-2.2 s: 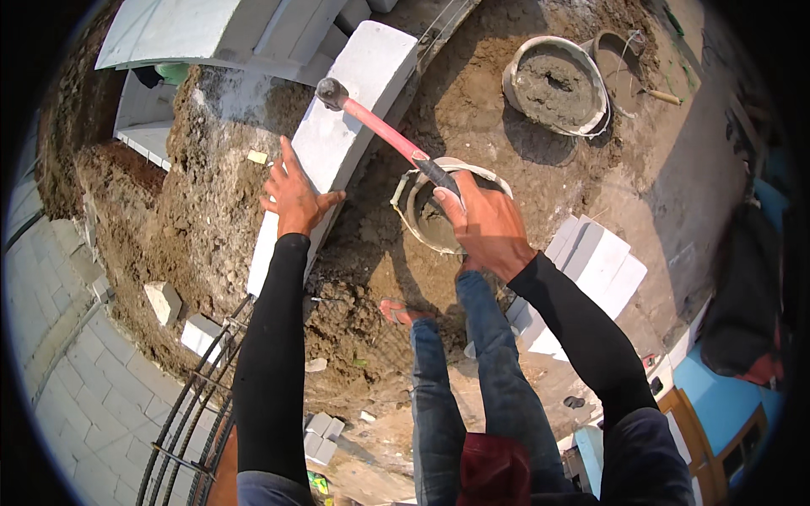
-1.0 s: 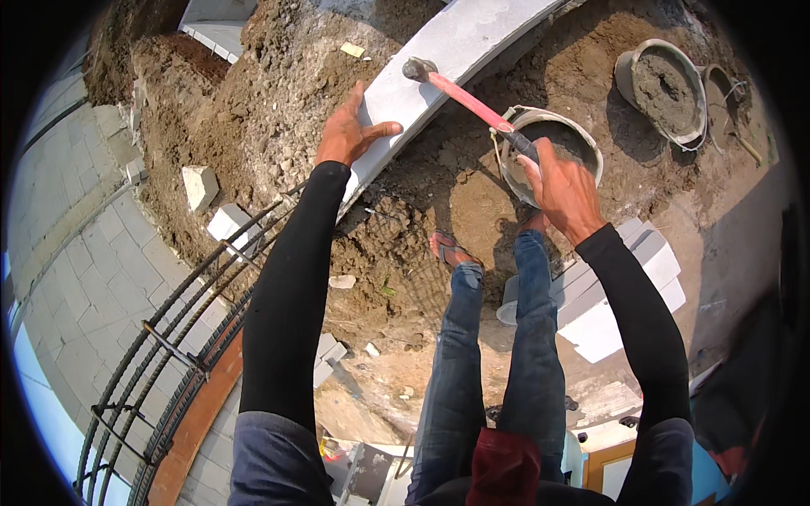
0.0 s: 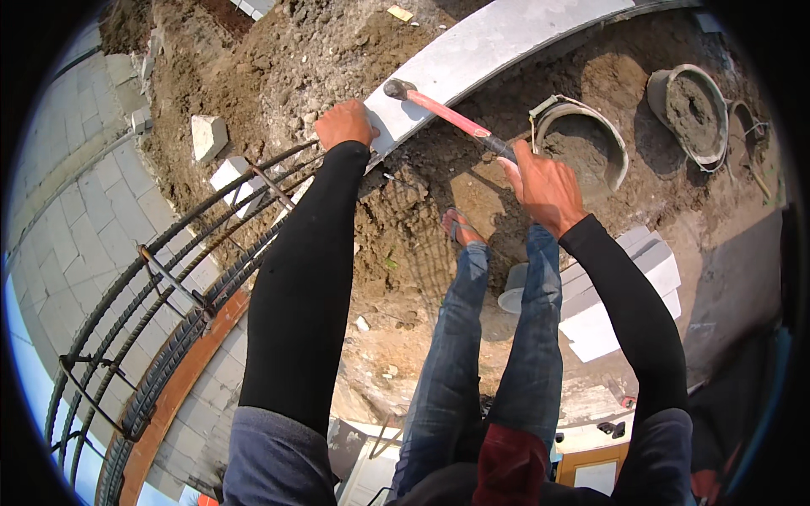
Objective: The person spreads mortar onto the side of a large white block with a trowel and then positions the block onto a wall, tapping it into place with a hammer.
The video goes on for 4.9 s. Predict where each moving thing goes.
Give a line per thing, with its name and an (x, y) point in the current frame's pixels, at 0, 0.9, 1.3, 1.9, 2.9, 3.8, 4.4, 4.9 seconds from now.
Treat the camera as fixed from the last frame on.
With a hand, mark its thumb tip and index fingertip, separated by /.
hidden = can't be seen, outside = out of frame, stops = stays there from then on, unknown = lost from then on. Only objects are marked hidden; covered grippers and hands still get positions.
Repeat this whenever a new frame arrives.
hammer with red and black handle: (453, 118) (560, 78) (600, 34) (580, 43) (457, 161) (432, 141) (432, 132) (434, 130)
left hand: (375, 130)/(358, 116) (453, 76)/(405, 37) (504, 18)/(445, 16) (502, 20)/(442, 17) (359, 117)/(349, 110) (362, 113)/(347, 103) (363, 116)/(348, 106) (356, 115)/(347, 113)
right hand: (504, 166)/(523, 161) (590, 148)/(596, 148) (621, 98)/(628, 110) (607, 113)/(619, 120) (488, 213)/(495, 209) (476, 186)/(492, 184) (474, 174)/(492, 173) (471, 181)/(485, 180)

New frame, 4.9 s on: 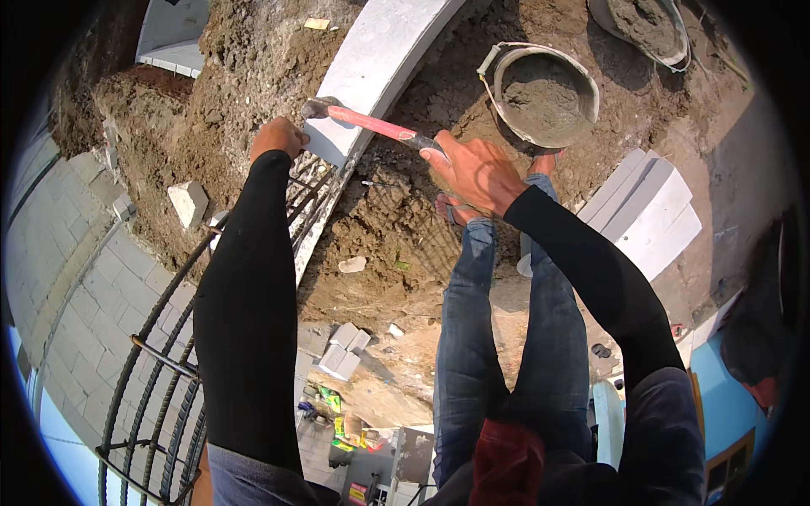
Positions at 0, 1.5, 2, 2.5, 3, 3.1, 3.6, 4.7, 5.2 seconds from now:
hammer with red and black handle: (377, 126) (448, 187) (467, 150) (408, 109) outside outside outside (559, 24) (612, 243)
left hand: (306, 139)/(297, 141) (355, 133)/(310, 64) (333, 146)/(294, 109) (334, 148)/(296, 111) (428, 20)/outside (443, 16)/outside (435, 18)/outside (435, 21)/outside (497, 172)/(443, 128)
right hand: (432, 163)/(449, 157) (449, 208)/(438, 219) (501, 212)/(506, 196) (469, 157)/(472, 130) (560, 65)/(559, 46) (563, 48)/(563, 29) (563, 17)/(563, 4) (602, 87)/(601, 78) (615, 283)/(616, 294)

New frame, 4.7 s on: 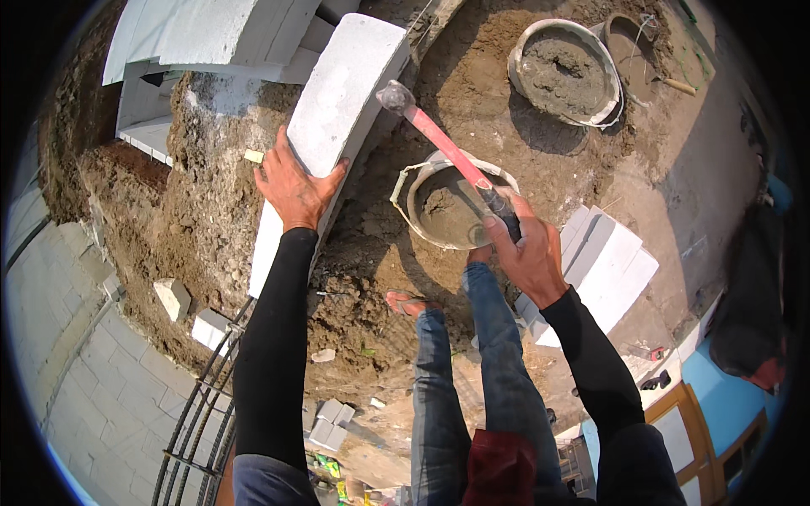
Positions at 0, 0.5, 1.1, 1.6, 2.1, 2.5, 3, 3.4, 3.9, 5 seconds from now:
hammer with red and black handle: (453, 153) (546, 328) (498, 313) (325, 269) (329, 248) (361, 189) (360, 160) (357, 160) (340, 226) (325, 253)
left hand: (346, 163)/(285, 126) (413, 301)/(360, 273) (300, 283)/(266, 267) (289, 269)/(265, 243) (287, 270)/(264, 241) (300, 214)/(271, 206) (297, 212)/(282, 209) (298, 221)/(273, 211) (284, 282)/(264, 268) (292, 267)/(269, 256)
right hand: (495, 219)/(501, 201) (550, 365)/(555, 371) (519, 354)/(523, 349) (379, 305)/(381, 286) (380, 283)/(386, 270) (420, 242)/(424, 221) (414, 208)/(420, 191) (410, 207)/(421, 188) (396, 261)/(400, 242) (377, 278)/(380, 260)

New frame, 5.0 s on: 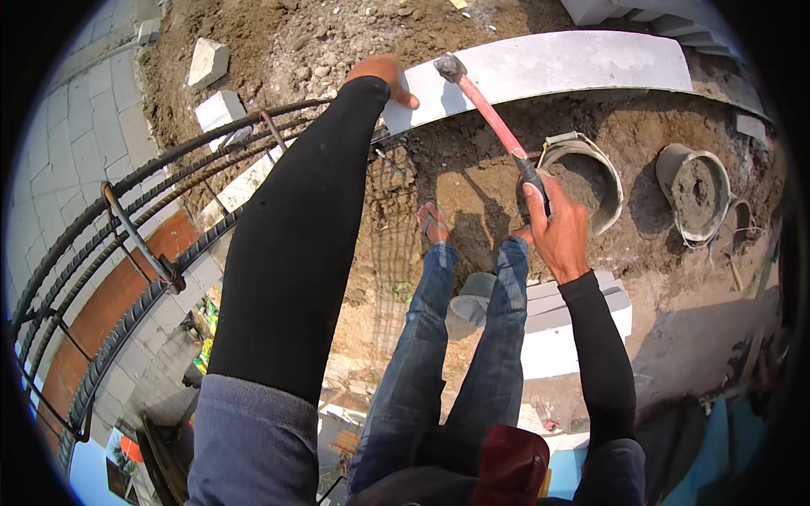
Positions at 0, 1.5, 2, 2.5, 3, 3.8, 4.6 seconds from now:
hammer with red and black handle: (497, 125) (510, 121) (544, 121) (580, 101) (539, 103) (526, 67) (575, 54)
left hand: (411, 107)/(389, 80) (406, 110)/(389, 77) (392, 109)/(373, 75) (395, 108)/(376, 81) (394, 105)/(374, 77) (392, 107)/(377, 64) (421, 345)/(400, 300)
right hand: (531, 187)/(538, 175) (540, 187)/(556, 186) (565, 192)/(572, 193) (593, 170)/(595, 176) (558, 176)/(566, 175) (592, 79)/(587, 57) (494, 365)/(520, 343)

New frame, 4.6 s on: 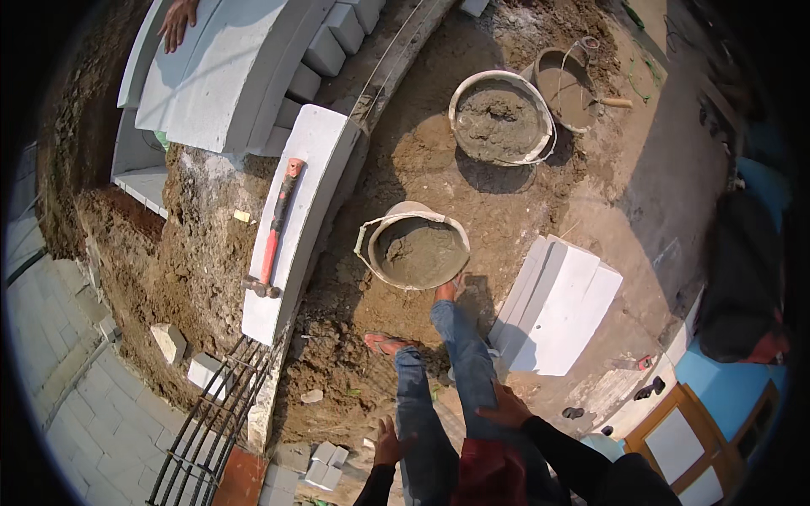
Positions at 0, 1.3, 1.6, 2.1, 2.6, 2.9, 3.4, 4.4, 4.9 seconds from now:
trowel with wooden handle: (597, 100) (597, 100) (597, 100) (592, 113) (604, 124) (586, 125) (624, 126) (610, 108) (603, 99)
left hand: (417, 435)/(386, 417) (432, 382)/(390, 367) (482, 389)/(437, 382) (562, 305)/(519, 296) (589, 262)/(558, 239) (618, 228)/(594, 216) (642, 251)/(621, 245) (643, 254)/(626, 245) (644, 240)/(626, 236)
right hand: (476, 411)/(495, 376) (605, 321)/(608, 317) (624, 177)/(630, 171) (607, 124)/(608, 124) (616, 141)/(615, 147) (602, 136)/(602, 138) (639, 141)/(638, 139) unknown

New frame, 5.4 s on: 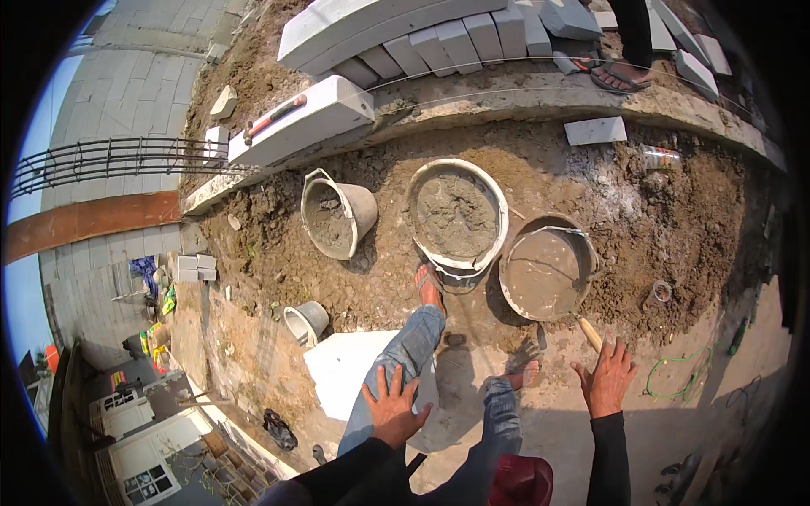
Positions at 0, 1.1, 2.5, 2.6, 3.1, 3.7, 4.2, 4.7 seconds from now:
hammer with red and black handle: (272, 116) (261, 135) (336, 105) (342, 108) (328, 102) (237, 142) (234, 146) (241, 144)
left hand: (428, 407)/(415, 381) (290, 148)/(309, 176) (299, 129)/(313, 139) (300, 128)/(314, 138) (279, 138)/(285, 172) (272, 140)/(282, 163) stops
right hand: (578, 366)/(609, 337) (277, 128)/(285, 120) (363, 113)/(376, 110) (369, 115)/(382, 112) (352, 107)/(369, 105) (252, 141)/(265, 134) (244, 143)/(256, 135) (251, 140)/(265, 132)

